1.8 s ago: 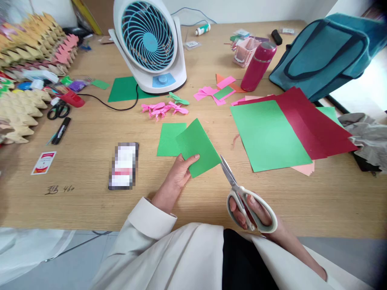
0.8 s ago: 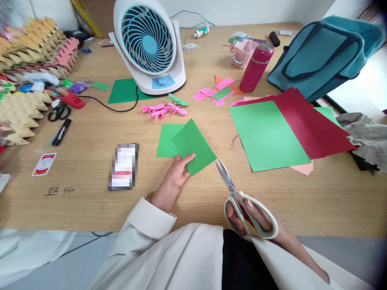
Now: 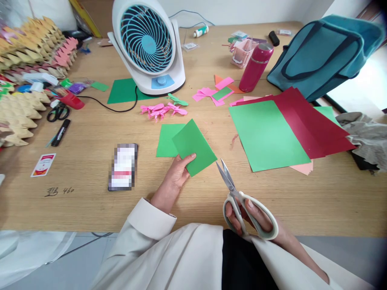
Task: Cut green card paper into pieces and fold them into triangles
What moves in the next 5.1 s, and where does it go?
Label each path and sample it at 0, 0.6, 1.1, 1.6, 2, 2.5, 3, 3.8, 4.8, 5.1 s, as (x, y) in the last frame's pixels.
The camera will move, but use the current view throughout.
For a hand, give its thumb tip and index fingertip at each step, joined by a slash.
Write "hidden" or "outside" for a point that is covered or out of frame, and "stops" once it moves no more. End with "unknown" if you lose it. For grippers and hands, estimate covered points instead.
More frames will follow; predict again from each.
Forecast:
white-handled scissors: (236, 197) (236, 197) (236, 196) (234, 191) (233, 187) (232, 186) (231, 182) stops
green card piece: (194, 147) (194, 147) (195, 148) (200, 150) (203, 152) (202, 152) (205, 156) (204, 157) (205, 161) (205, 160)
left hand: (197, 155)/(191, 144) (195, 155)/(190, 145) (197, 155)/(191, 144) (203, 158)/(199, 147) (205, 160)/(203, 152) (204, 160)/(202, 150) (206, 164)/(205, 155) (197, 153)/(199, 150) (201, 157)/(202, 153) (201, 156)/(201, 153)
right hand: (244, 199)/(233, 218) (245, 200)/(230, 217) (244, 196)/(232, 216) (240, 193)/(228, 210) (238, 188)/(224, 204) (236, 189)/(226, 203) (236, 186)/(223, 200) (233, 187)/(220, 200) stops

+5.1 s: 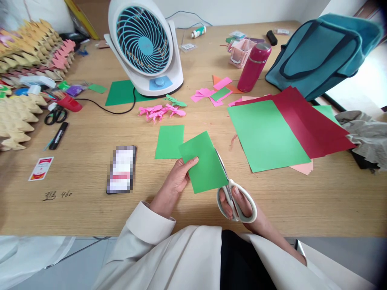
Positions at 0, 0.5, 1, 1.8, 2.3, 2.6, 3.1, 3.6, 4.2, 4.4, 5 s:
white-handled scissors: (229, 184) (231, 183) (232, 182) (232, 179) (232, 178) (232, 176) (232, 175) (258, 163) (287, 145) stops
green card piece: (204, 162) (207, 166) (208, 168) (209, 170) (210, 172) (211, 173) (211, 173) (211, 169) (209, 168) (208, 167) (204, 162)
left hand: (200, 158)/(200, 154) (203, 162)/(205, 158) (204, 164)/(206, 160) (205, 166)/(207, 161) (207, 167)/(209, 163) (207, 168)/(210, 164) (207, 168)/(210, 163) (207, 165)/(208, 161) (207, 164)/(207, 158) (205, 163)/(205, 157) (203, 159)/(200, 152)
right hand: (231, 188)/(221, 202) (232, 186)/(218, 199) (233, 185)/(222, 200) (233, 183)/(229, 210) (232, 180)/(227, 204) (232, 178)/(225, 199) (232, 177)/(227, 196) (255, 166)/(244, 172) (285, 152)/(294, 149) (290, 152)/(291, 150) (225, 173)/(222, 176)

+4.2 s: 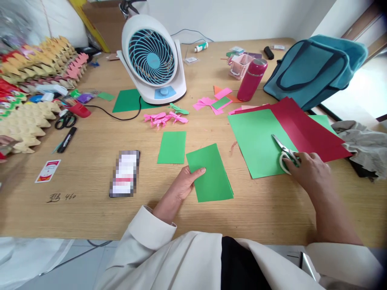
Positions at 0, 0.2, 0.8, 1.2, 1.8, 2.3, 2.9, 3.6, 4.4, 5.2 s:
green card piece: (210, 173) (209, 172) (205, 167) (204, 164) (203, 167) (208, 168) (206, 166) (198, 160) (212, 155) (209, 150)
green card piece: hidden hidden hidden hidden (236, 136) (240, 130) (243, 128) stops
left hand: (208, 170)/(208, 163) (207, 168)/(207, 162) (204, 164)/(202, 157) (203, 165)/(201, 160) (201, 164)/(200, 162) (206, 167)/(207, 167) (202, 163)/(203, 161) (194, 157)/(193, 154) (195, 155)/(189, 140) (200, 161)/(203, 150)
right hand: (285, 159)/(293, 156) (289, 159)/(290, 158) (225, 178)/(223, 181) (224, 169)/(224, 174) (255, 140)/(253, 145) (258, 132)/(254, 132) (260, 132)/(263, 125) (214, 155)/(206, 166) (227, 155)/(226, 148) (228, 161)/(224, 151)

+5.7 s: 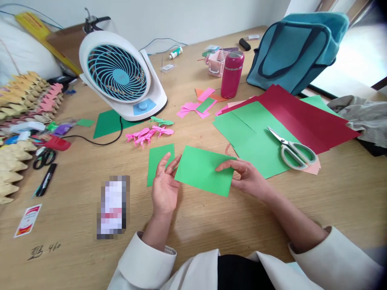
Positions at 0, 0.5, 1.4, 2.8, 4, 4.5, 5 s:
green card piece: (206, 170) (204, 192) (200, 203) (203, 193) (204, 188) stops
left hand: (165, 169)/(170, 155) (195, 177)/(197, 171) (195, 184)/(200, 184) (203, 186)/(198, 188) (200, 187)/(196, 192) (198, 188)/(195, 193) (196, 188)/(194, 193)
right hand: (222, 179)/(217, 173) (218, 195)/(208, 189) (218, 203)/(219, 201) (216, 183)/(220, 184) (221, 171)/(219, 169) (222, 170)/(221, 168) (223, 168)/(223, 168)

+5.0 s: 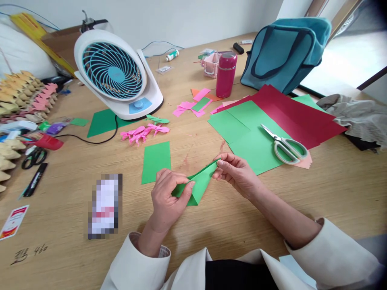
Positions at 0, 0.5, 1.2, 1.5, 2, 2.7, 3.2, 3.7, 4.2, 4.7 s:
green card piece: (199, 184) (198, 185) (196, 184) (194, 183) (193, 183) (192, 186) (195, 190) (197, 192) (201, 188) (188, 189)
left hand: (191, 181)/(189, 187) (190, 182)/(188, 187) (188, 178)/(186, 183) (187, 176)/(185, 181) (187, 175)/(183, 178) (187, 176)/(184, 176) (191, 180)/(190, 179) (194, 182)/(193, 181) (198, 191)/(199, 186) (218, 215)/(210, 188)
right hand: (217, 161)/(217, 162) (217, 161)/(218, 163) (217, 162)/(218, 164) (216, 163)/(218, 165) (213, 165)/(217, 166) (216, 175)/(213, 177) (218, 180)/(209, 184) (219, 180)/(209, 184) (218, 184)/(210, 191) (218, 185)/(211, 193)

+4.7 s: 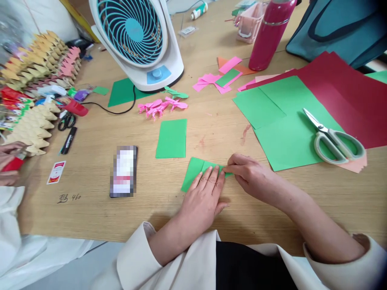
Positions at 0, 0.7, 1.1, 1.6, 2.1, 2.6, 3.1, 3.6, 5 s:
green card piece: (201, 170) (206, 170) (203, 169) (203, 169) (200, 172) (201, 175) (199, 175) (199, 175) (204, 178)
left hand: (228, 201)/(224, 173) (220, 211)/(219, 178) (219, 211)/(217, 178) (221, 211)/(217, 177) (231, 217)/(222, 177) (247, 213)/(231, 175) (253, 204)/(231, 173) (246, 212)/(224, 177) (212, 213)/(206, 187)
right hand: (234, 171)/(225, 178) (234, 170)/(222, 173) (231, 174)/(215, 169) (232, 175)/(212, 167) (233, 172)/(214, 167) (231, 170)/(213, 168) (229, 169)/(213, 169) (231, 169)/(214, 168) (229, 201)/(228, 175)

